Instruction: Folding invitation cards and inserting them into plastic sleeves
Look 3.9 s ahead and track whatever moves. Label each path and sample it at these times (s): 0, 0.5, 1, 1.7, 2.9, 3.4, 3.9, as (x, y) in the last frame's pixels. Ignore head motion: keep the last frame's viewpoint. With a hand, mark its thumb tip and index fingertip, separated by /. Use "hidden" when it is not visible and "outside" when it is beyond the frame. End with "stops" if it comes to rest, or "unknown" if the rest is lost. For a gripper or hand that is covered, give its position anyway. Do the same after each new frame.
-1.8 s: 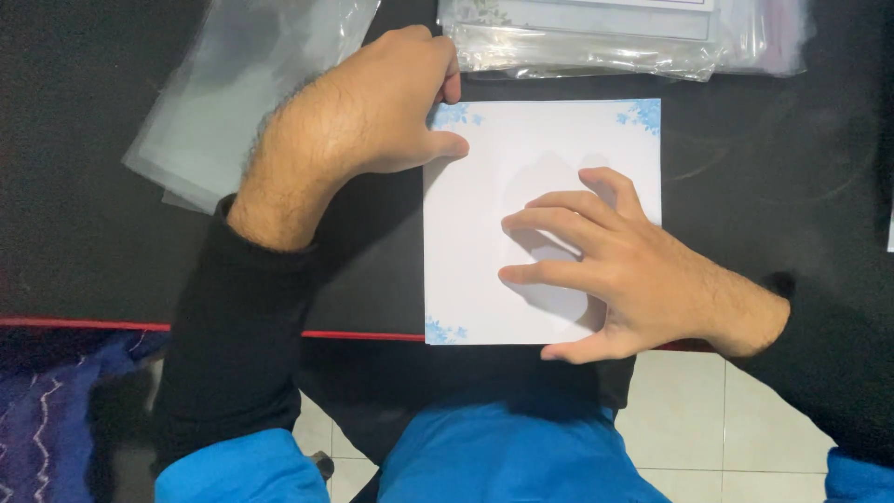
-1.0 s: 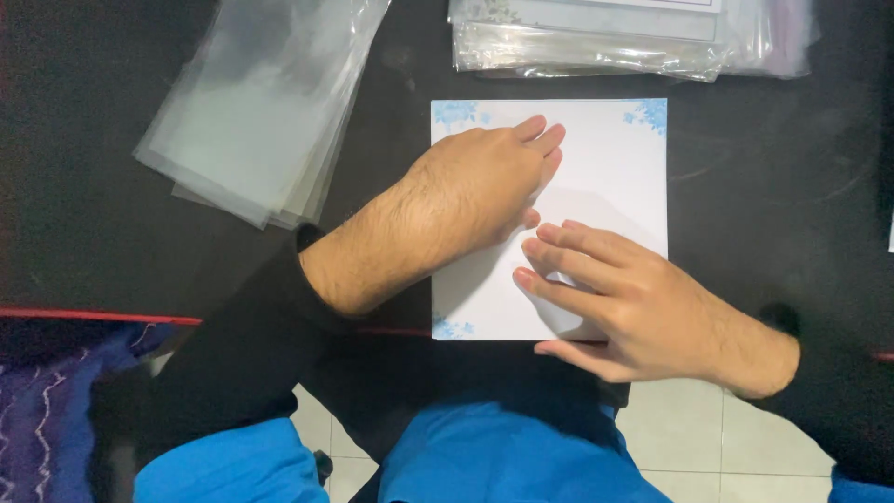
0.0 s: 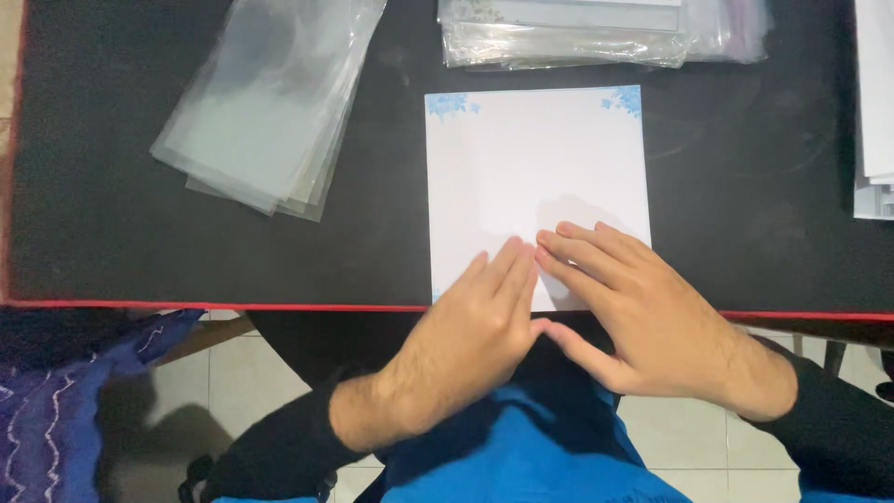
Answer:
floral invitation card: (562, 11) (562, 11) (562, 11) (562, 11) (562, 11) outside (510, 76)
clear plastic sleeve: (576, 11) (576, 11) (576, 11) (576, 11) (576, 11) (588, 3) (531, 82)
left hand: (547, 326)/(536, 257) (533, 289)/(536, 277) (539, 318)/(539, 291) (540, 312)/(516, 322) (554, 130)/(548, 67) (505, 19)/(530, 51) unknown
right hand: (543, 337)/(531, 252) (531, 301)/(525, 217) (535, 189)/(526, 117) (549, 288)/(524, 211) (544, 375)/(538, 313) (554, 361)/(539, 305) (670, 76)/outside

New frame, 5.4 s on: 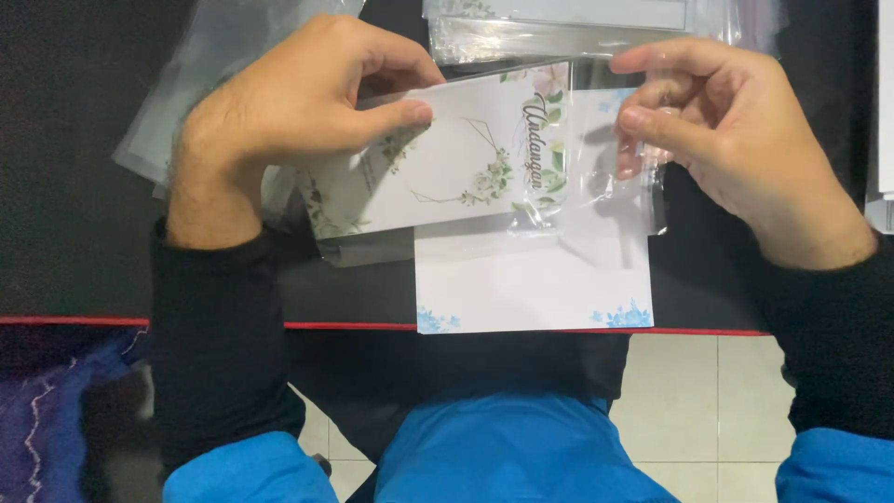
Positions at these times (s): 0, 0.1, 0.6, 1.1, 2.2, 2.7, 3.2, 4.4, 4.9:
floral invitation card: (436, 151) (432, 149) (438, 150) (443, 137) (713, 1) (662, 68) (581, 173) (583, 170) (563, 194)
clear plastic sleeve: (482, 156) (479, 154) (477, 152) (473, 144) (368, 92) (307, 92) (234, 91) stops
left hand: (428, 119)/(439, 107) (422, 111)/(430, 104) (427, 114)/(442, 98) (429, 102)/(453, 84) (333, 78)/(352, 54) unknown
right hand: (624, 125)/(611, 75) (624, 124)/(612, 99) (621, 114)/(650, 52) (615, 120)/(617, 106) (858, 57)/(814, 15) unknown

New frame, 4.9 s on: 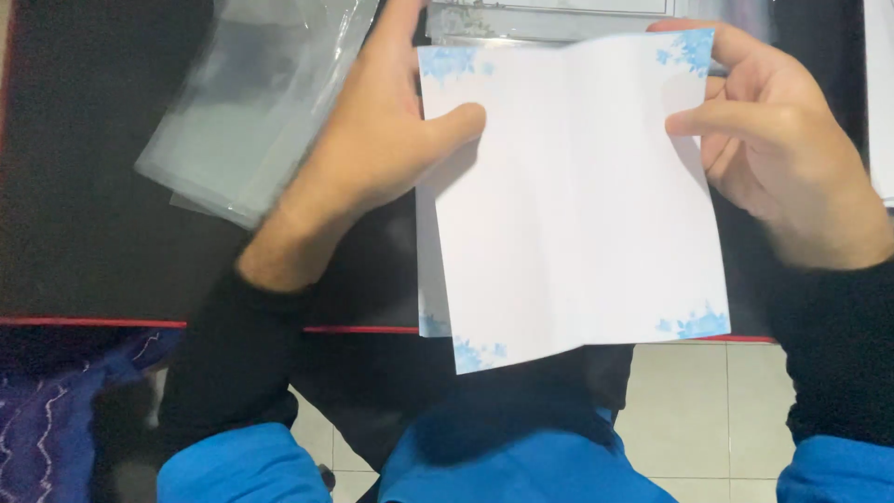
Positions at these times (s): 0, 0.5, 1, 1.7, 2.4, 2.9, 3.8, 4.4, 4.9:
floral invitation card: (573, 198) (537, 224) (532, 222) stops
left hand: (475, 110)/outside (457, 152)/(474, 102) (466, 154)/(461, 91) (468, 145)/(456, 112) (487, 155)/(494, 152) (503, 186)/(513, 148) (546, 302)/(529, 138) (526, 339)/(530, 316) (534, 311)/(531, 325)
right hand: (668, 121)/(651, 37) (574, 251)/(581, 171) (529, 361)/(481, 251) (519, 354)/(470, 252) (513, 356)/(470, 249) (506, 363)/(490, 263) (562, 315)/(558, 249) (557, 298)/(536, 243) (531, 282)/(527, 205)

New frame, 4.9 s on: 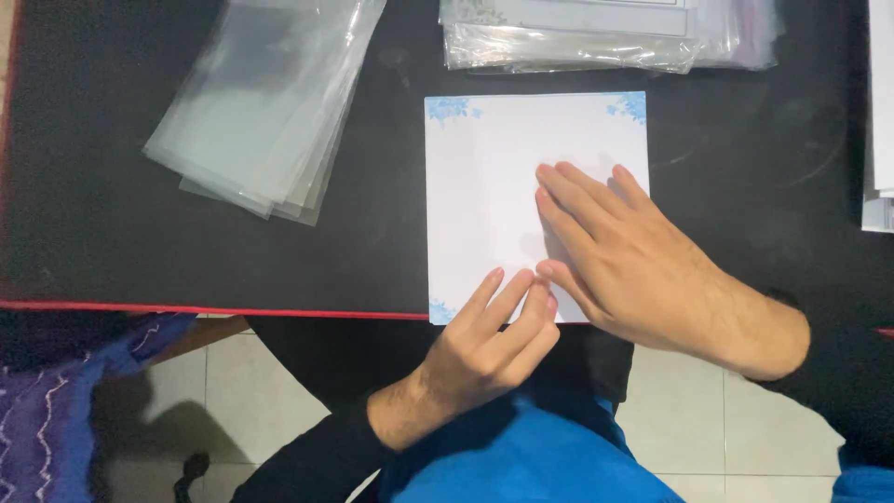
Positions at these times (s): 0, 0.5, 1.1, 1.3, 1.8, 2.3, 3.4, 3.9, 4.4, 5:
floral invitation card: (567, 11) (567, 11) (567, 11) (567, 11) (567, 11) (567, 11) (567, 11) outside (492, 97) (458, 137)
clear plastic sleeve: (584, 11) (584, 11) (584, 11) (584, 11) (584, 11) (584, 11) (584, 11) (594, 0) (527, 94) (498, 128)
left hand: (546, 298)/(542, 313) (549, 305)/(537, 329) (548, 311)/(537, 333) (548, 309)/(536, 337) (549, 307)/(536, 328) (532, 276)/(541, 205) (545, 197)/(531, 125) (519, 73)/(537, 34) (417, 31)/(430, 11) (411, 92)/(423, 78)
right hand: (542, 270)/(538, 194) (525, 202)/(530, 124) (529, 240)/(526, 149) (528, 204)/(528, 123) (538, 273)/(521, 203) (547, 324)/(532, 249) (562, 369)/(553, 315) (544, 338)/(546, 318) (675, 160)/(744, 102) (642, 79)/(656, 44)

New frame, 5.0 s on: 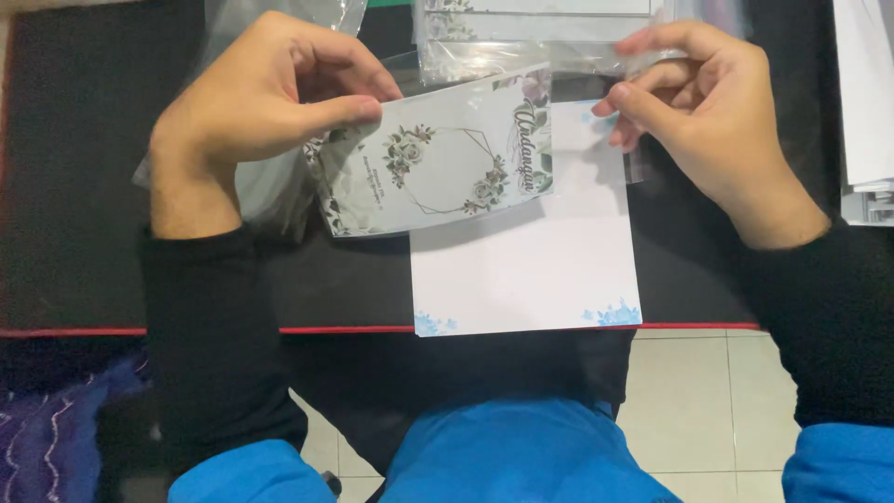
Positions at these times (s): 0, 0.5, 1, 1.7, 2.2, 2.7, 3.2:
floral invitation card: (433, 156) (433, 178) (451, 178) (419, 171) (425, 177) stops
clear plastic sleeve: (472, 145) (471, 164) (481, 165) (461, 154) (463, 161) (468, 166) (469, 166)
left hand: (384, 115)/(396, 101) (421, 171)/(442, 106) (438, 165)/(455, 124) (417, 145)/(432, 104) (423, 153)/(440, 113) (427, 161)/(444, 120) (428, 159)/(444, 122)
right hand: (609, 92)/(621, 59) (606, 129)/(630, 66) (600, 113)/(608, 97) (630, 110)/(635, 52) (615, 116)/(618, 101) (623, 116)/(625, 103) (662, 113)/(594, 125)

